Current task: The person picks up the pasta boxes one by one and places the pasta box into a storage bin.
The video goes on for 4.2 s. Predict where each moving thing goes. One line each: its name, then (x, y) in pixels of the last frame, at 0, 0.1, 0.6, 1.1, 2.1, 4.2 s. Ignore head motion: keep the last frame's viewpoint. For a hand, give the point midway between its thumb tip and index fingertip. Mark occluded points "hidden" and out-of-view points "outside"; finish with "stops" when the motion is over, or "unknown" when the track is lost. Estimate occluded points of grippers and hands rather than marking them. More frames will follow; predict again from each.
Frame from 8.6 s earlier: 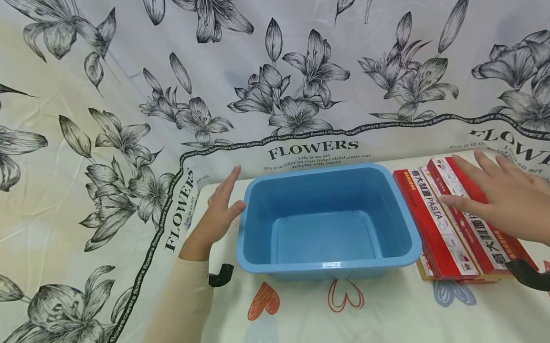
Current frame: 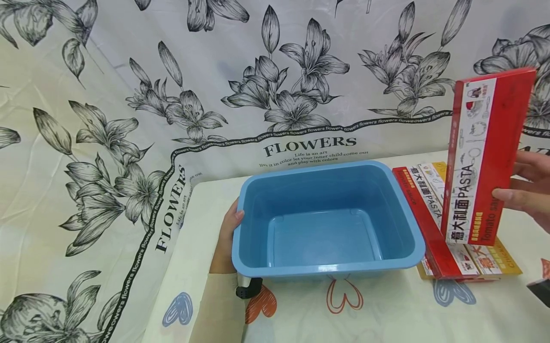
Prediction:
red tomato pasta box: (486, 160) (484, 160) (480, 159) (477, 158) (473, 155) (387, 172)
right hand: (488, 167) (486, 167) (481, 169) (479, 172) (472, 179) (417, 187)

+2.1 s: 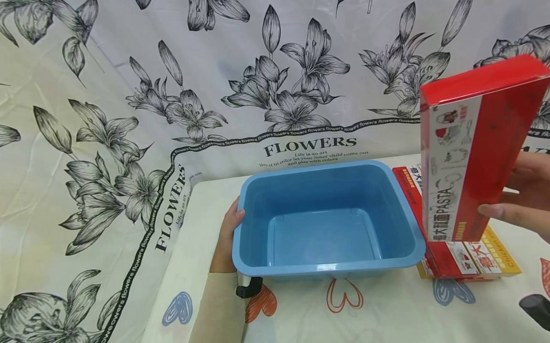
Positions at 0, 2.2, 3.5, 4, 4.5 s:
red tomato pasta box: (473, 155) (387, 172) (336, 203) (321, 215) (321, 234)
right hand: (472, 179) (417, 187) (364, 209) (348, 217) (338, 232)

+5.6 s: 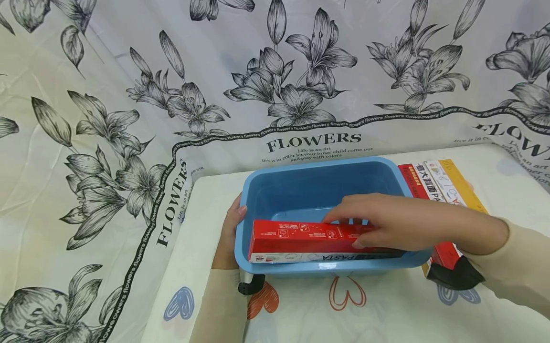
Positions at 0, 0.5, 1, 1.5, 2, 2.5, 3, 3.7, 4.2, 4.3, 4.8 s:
red tomato pasta box: (327, 240) (329, 241) (329, 241) (328, 244) (329, 251) stops
right hand: (331, 239) (329, 241) (327, 241) (321, 245) (322, 252) (322, 241) (326, 225) (341, 209) (353, 203) (355, 202) (375, 195)

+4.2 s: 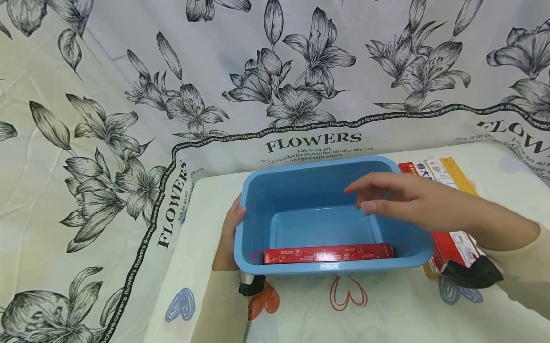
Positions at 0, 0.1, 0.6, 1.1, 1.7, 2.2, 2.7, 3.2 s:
right hand: (352, 203) (354, 203) (374, 195) (392, 191) (422, 188) (447, 182) (459, 184) (476, 177)

